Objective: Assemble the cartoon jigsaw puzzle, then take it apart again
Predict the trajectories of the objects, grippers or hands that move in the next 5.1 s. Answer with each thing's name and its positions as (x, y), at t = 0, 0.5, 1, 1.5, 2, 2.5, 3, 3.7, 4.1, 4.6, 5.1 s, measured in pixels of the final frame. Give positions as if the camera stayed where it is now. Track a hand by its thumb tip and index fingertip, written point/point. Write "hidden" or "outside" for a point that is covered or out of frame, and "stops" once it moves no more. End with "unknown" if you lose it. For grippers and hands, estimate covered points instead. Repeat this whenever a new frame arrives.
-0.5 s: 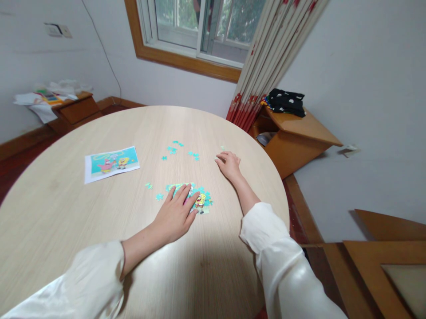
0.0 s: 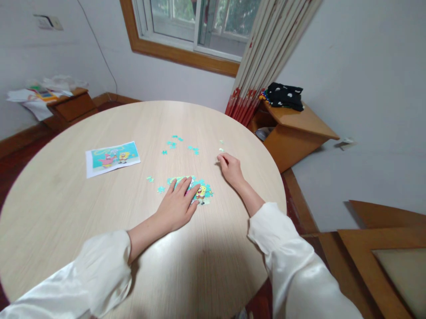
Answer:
pale green puzzle piece: (218, 162) (214, 197) (213, 199) (223, 195) stops
left hand: (196, 200)/(199, 187) (198, 200)/(199, 186) (198, 200)/(199, 186) (197, 200)/(199, 186) (197, 200)/(198, 186) (197, 200)/(198, 186) (197, 200)/(198, 186) (195, 197)/(198, 184) (194, 196)/(198, 183) (194, 196)/(198, 185) (191, 203)/(200, 199)
right hand: (219, 157)/(215, 162) (217, 202)/(212, 202) (216, 203)/(210, 202) (226, 193)/(217, 195) (222, 196)/(218, 192) (219, 201)/(220, 194) (220, 203)/(221, 198) (220, 204)/(221, 198) (221, 201)/(221, 198) (221, 198)/(225, 196) (226, 158)/(225, 160)

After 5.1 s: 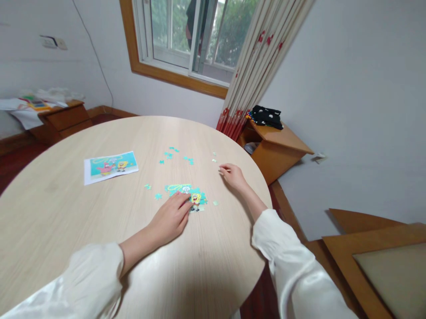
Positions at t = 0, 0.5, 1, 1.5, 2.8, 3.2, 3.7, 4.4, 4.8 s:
whitish green puzzle piece: (214, 160) (214, 162) (202, 183) (203, 191) (205, 190) (205, 190) (200, 176) (190, 178) (186, 170)
left hand: (187, 209)/(196, 205) (193, 220)/(199, 209) (193, 216)/(196, 200) (192, 215)/(198, 201) (192, 215)/(198, 201) (193, 215)/(198, 202) (193, 215)/(198, 202) stops
right hand: (219, 168)/(218, 170) (213, 163)/(214, 163) (200, 184)/(200, 183) (200, 195)/(201, 193) (203, 192)/(206, 191) (204, 193)/(204, 191) (200, 175)/(198, 174) (190, 178)/(187, 178) (184, 171)/(182, 169)

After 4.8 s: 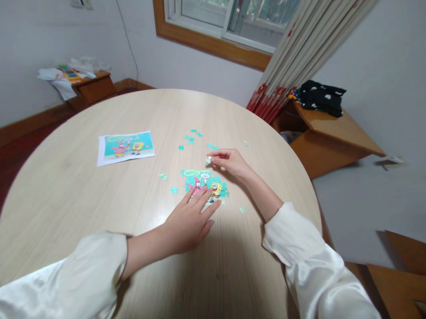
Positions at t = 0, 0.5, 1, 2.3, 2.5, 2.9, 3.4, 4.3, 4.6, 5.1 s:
whitish green puzzle piece: (208, 160) (190, 170) (188, 198) (189, 201) stops
turquoise puzzle piece: (174, 191) (174, 191) hidden hidden hidden hidden (174, 189) (177, 191) (182, 191) (184, 191)
left hand: (213, 221)/(219, 202) (210, 210)/(214, 205) (192, 191)/(189, 188) (184, 198)/(185, 199) (184, 198)/(183, 201) (183, 196)/(184, 200) (175, 203)/(178, 206) (174, 193)/(178, 191) (179, 193)/(181, 191) (181, 192)/(183, 191)
right hand: (206, 161)/(204, 159) (187, 174)/(195, 169) (185, 197)/(191, 196) (195, 194)/(191, 197) stops

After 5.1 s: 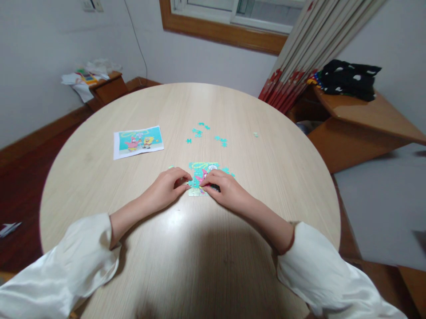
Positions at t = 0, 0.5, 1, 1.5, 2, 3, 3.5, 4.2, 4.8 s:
turquoise puzzle piece: (192, 183) (189, 178) (188, 179) (187, 174) (189, 170) (190, 170) (197, 163) (226, 162) (223, 168)
left hand: (189, 184)/(191, 183) (187, 177)/(188, 179) (188, 179)/(190, 178) (186, 172)/(185, 172) (189, 169)/(189, 169) (190, 170)/(191, 169) (197, 166)/(194, 164) (218, 201)/(222, 182) (217, 201)/(219, 188)
right hand: (204, 186)/(200, 189) (204, 186)/(200, 189) (204, 186)/(200, 189) (204, 186)/(200, 190) (204, 186)/(200, 189) (203, 186)/(199, 190) (219, 165)/(215, 164) (227, 159)/(222, 160) (221, 166)/(219, 168)

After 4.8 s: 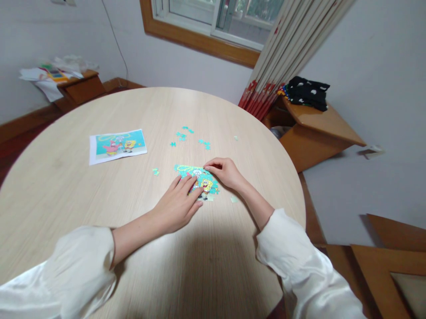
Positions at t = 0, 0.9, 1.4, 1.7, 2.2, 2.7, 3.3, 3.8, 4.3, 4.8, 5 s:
turquoise puzzle piece: (206, 170) (209, 167) (212, 161) (211, 162) (213, 162) (211, 170) (209, 168) (209, 167) (203, 169) stops
right hand: (205, 168)/(203, 170) (207, 163)/(207, 163) (212, 160)/(211, 159) (212, 162)/(213, 160) (214, 161)/(208, 159) (211, 168)/(208, 167) (210, 168)/(206, 166) (210, 166)/(205, 164) (206, 165)/(200, 167) (202, 165)/(196, 167) (202, 165)/(197, 166)

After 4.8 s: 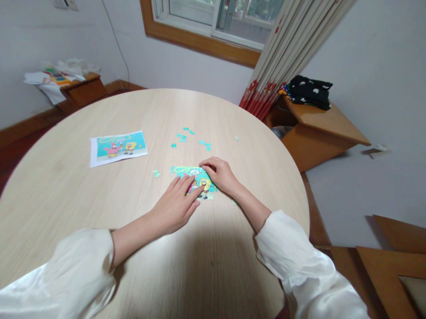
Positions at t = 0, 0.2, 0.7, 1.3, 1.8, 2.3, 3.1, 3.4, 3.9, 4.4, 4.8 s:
turquoise puzzle piece: (202, 170) (203, 170) (203, 170) (202, 170) (206, 163) (213, 160) (211, 165) stops
right hand: (203, 166)/(197, 168) (203, 166)/(198, 168) (203, 167)/(197, 167) (203, 166)/(198, 167) (209, 160)/(204, 160) (215, 158)/(209, 158) (212, 163)/(208, 162) (214, 162)/(207, 162) (214, 161)/(208, 159) (213, 162)/(210, 159) (214, 162)/(206, 161)

